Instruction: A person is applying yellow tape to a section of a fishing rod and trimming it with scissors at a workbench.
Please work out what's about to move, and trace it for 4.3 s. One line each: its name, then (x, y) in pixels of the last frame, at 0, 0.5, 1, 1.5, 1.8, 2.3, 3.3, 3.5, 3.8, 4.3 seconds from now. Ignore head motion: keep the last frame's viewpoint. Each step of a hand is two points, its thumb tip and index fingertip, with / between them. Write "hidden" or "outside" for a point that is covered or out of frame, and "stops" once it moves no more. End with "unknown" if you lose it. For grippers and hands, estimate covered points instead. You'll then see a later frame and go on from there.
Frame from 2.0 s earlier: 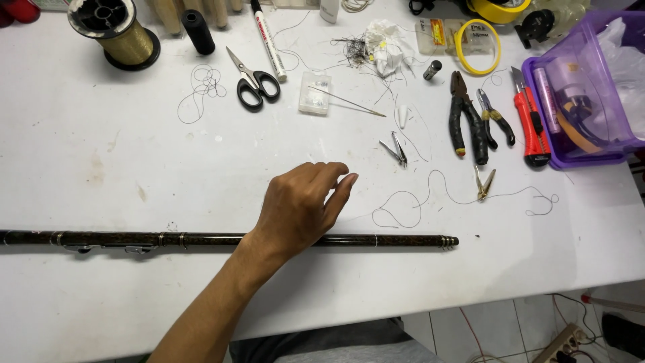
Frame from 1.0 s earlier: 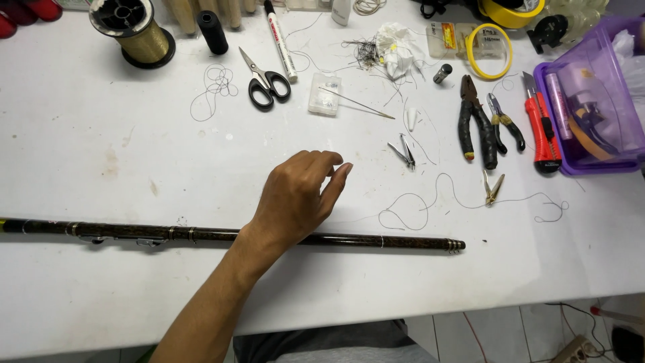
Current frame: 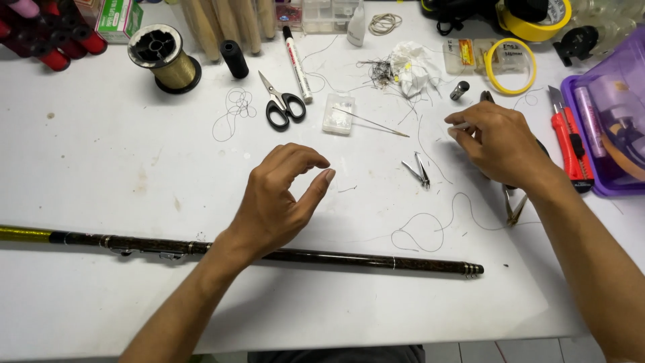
small white glue bottle: (357, 27) (357, 27) (358, 19) (357, 20) (356, 14) (362, 7) outside stops
small white glue cap: (460, 126) (434, 42) outside outside outside outside outside outside outside outside
left hand: (328, 171)/(324, 169) (352, 52)/(338, 23) (370, 23)/(355, 6) (369, 21)/(358, 21) (368, 15)/(362, 22) (363, 18)/(359, 24) (269, 87)/(269, 80) (223, 92)/(226, 87) (174, 104)/(179, 97) (140, 160)/(148, 155)
right hand: (455, 134)/(447, 125) (425, 61)/(427, 48) outside outside (355, 1)/outside (351, 2)/(357, 4) outside outside outside outside

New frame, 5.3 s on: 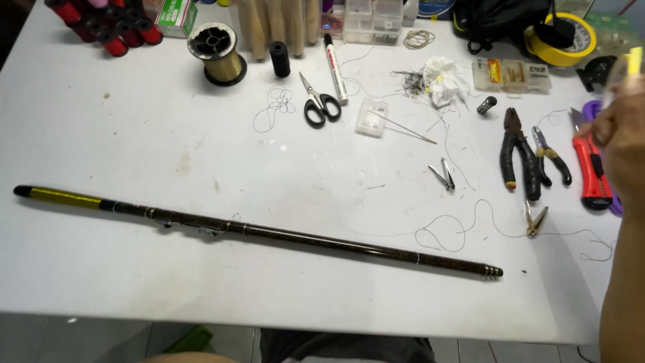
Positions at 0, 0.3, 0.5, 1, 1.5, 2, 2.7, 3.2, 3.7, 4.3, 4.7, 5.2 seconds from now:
dark telescopic fishing rod: (260, 232) (260, 232) (260, 232) (256, 230) (264, 219) (253, 199) (388, 220) (422, 215) (439, 213) (418, 217) (401, 217) (402, 219)
thin yellow tape roll: (627, 79) (613, 177) (629, 236) (624, 270) (596, 256) (563, 240) (477, 179) (503, 164) (529, 152) (497, 226) (454, 264) (444, 278)
left hand: outside outside (400, 339)/(389, 306) (378, 256)/(379, 243) (384, 230)/(395, 230) (450, 139)/(444, 126) (547, 65)/(535, 78) (490, 101)/(479, 112) (398, 220)/(431, 237) (372, 234)/(409, 236) (352, 251)/(378, 224) (350, 247)/(374, 237)
right hand: (628, 87)/(612, 88) (609, 192)/(591, 211) (603, 241)/(606, 245) (594, 264)/(605, 277) (625, 283)/(595, 305) (522, 236)/(549, 252) (458, 170)/(478, 181) (478, 149)/(506, 163) (499, 133)/(542, 153) (538, 247)/(490, 242) (489, 283)/(480, 249) (469, 279)/(463, 263)

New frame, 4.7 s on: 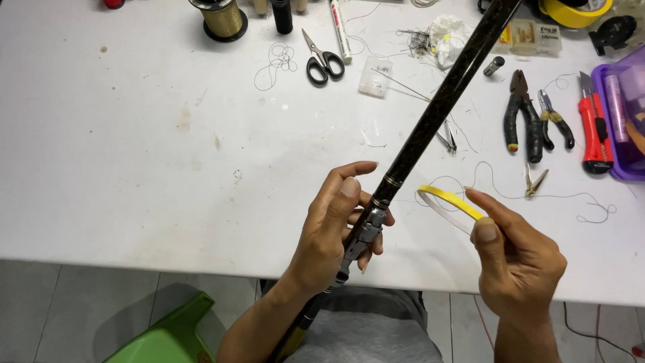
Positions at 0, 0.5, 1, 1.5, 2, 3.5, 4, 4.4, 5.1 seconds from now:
dark telescopic fishing rod: (402, 166) (402, 171) (397, 176) (402, 180) (407, 185) (408, 189) (407, 189) (396, 187) (398, 189)
thin yellow tape roll: (451, 211) (441, 224) (421, 233) (431, 225) (423, 232) (421, 234) (424, 237) (439, 234) (441, 227)
left hand: (352, 184)/(379, 169) (350, 186)/(375, 182) (352, 195)/(374, 192) (355, 206)/(375, 193) (368, 205)/(392, 193) (383, 213)/(402, 199) (382, 210)/(402, 200) (374, 206)/(393, 192) (372, 206)/(394, 198)
right hand: (485, 225)/(478, 196) (466, 223)/(461, 209) (446, 230)/(437, 213) (437, 228)/(432, 216) (416, 233)/(422, 221) (408, 233)/(416, 219) (404, 236)/(417, 224) (425, 250)/(425, 237) (430, 235)/(438, 222)

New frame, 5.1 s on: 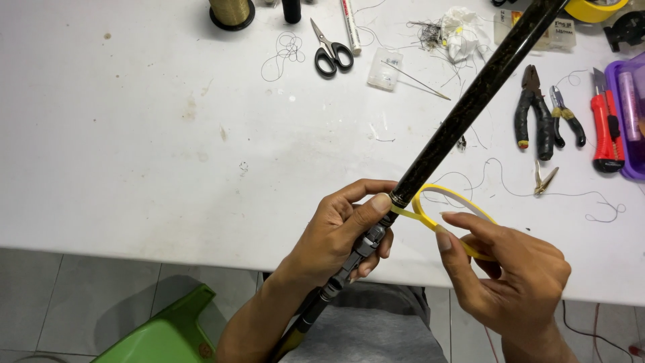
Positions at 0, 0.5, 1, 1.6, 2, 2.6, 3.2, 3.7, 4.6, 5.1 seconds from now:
dark telescopic fishing rod: (412, 183) (409, 180) (411, 179) (416, 184) (418, 187) (419, 191) (420, 202) (427, 208) (429, 216) (429, 216)
thin yellow tape roll: (456, 223) (460, 217) (455, 217) (458, 222) (459, 222) (458, 221) (459, 226) (459, 231) (455, 236) (459, 242)
left hand: (386, 200)/(407, 192) (405, 248)/(396, 211) (395, 231)/(395, 199) (403, 238)/(388, 205) (411, 244)/(392, 210) (408, 245)/(392, 230) (411, 258)/(393, 241) (412, 263)/(413, 255) (415, 279)/(422, 224) (418, 276)/(416, 222)
right hand: (444, 231)/(452, 217) (453, 233)/(453, 243) (444, 228)/(447, 246) (447, 238)/(453, 261) (445, 236)/(457, 265) (441, 233)/(464, 268) (443, 238)/(469, 274) (441, 245)/(462, 275) (437, 252)/(456, 280) (442, 254)/(465, 288)

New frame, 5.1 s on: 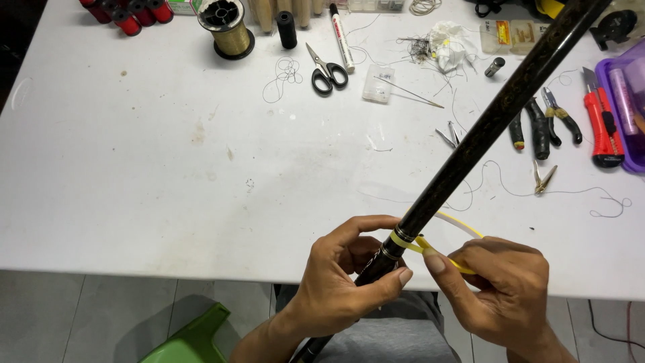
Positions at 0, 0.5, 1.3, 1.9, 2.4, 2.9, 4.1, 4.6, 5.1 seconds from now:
dark telescopic fishing rod: (416, 217) (403, 207) (417, 222) (426, 223) (412, 219) (402, 209) (363, 202) (292, 190) (287, 187)
thin yellow tape roll: (448, 240) (451, 247) (444, 239) (442, 239) (438, 248) (443, 246) (370, 245) (340, 220) (326, 200)
left hand: (409, 274)/(406, 224) (396, 249)/(376, 213) (407, 281)/(408, 232) (404, 246)/(412, 240) (396, 247)/(407, 232) (392, 242)/(393, 236) (379, 235)/(374, 241) (322, 223)/(319, 227) (313, 214)/(313, 217)
right hand: (432, 252)/(458, 285) (435, 269)/(453, 292) (427, 252)/(450, 283) (425, 253)/(447, 281) (435, 265)/(434, 282) (433, 268)/(435, 286) (405, 260)/(395, 235) unknown

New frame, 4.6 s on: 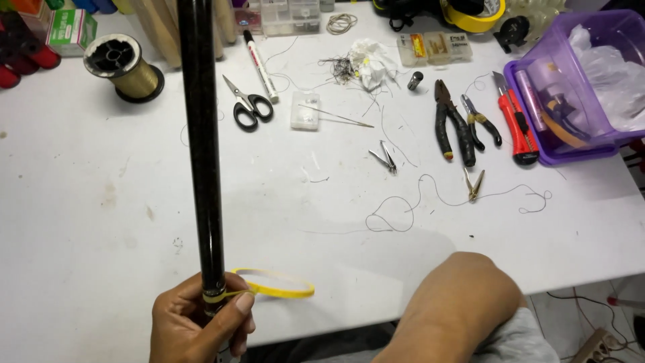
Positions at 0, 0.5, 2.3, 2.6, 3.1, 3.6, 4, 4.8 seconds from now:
dark telescopic fishing rod: (212, 262) (210, 254) (180, 244) (175, 239) (235, 227) (256, 232) (300, 235) (269, 241)
thin yellow tape roll: (272, 283) (258, 258) (248, 261) (241, 257) (281, 253) (290, 259) (329, 268) (309, 274)
black-handled scissors: (247, 104) (247, 104) (247, 104) (247, 104) (240, 101) (360, 165) (383, 239) (389, 206)
left hand: (251, 294)/(249, 297) (244, 279)/(246, 281) (219, 267)/(220, 270) (215, 261)/(216, 264) (262, 257)/(262, 260) (280, 262)/(282, 266) (316, 268)/(316, 274) (296, 272)/(296, 276)

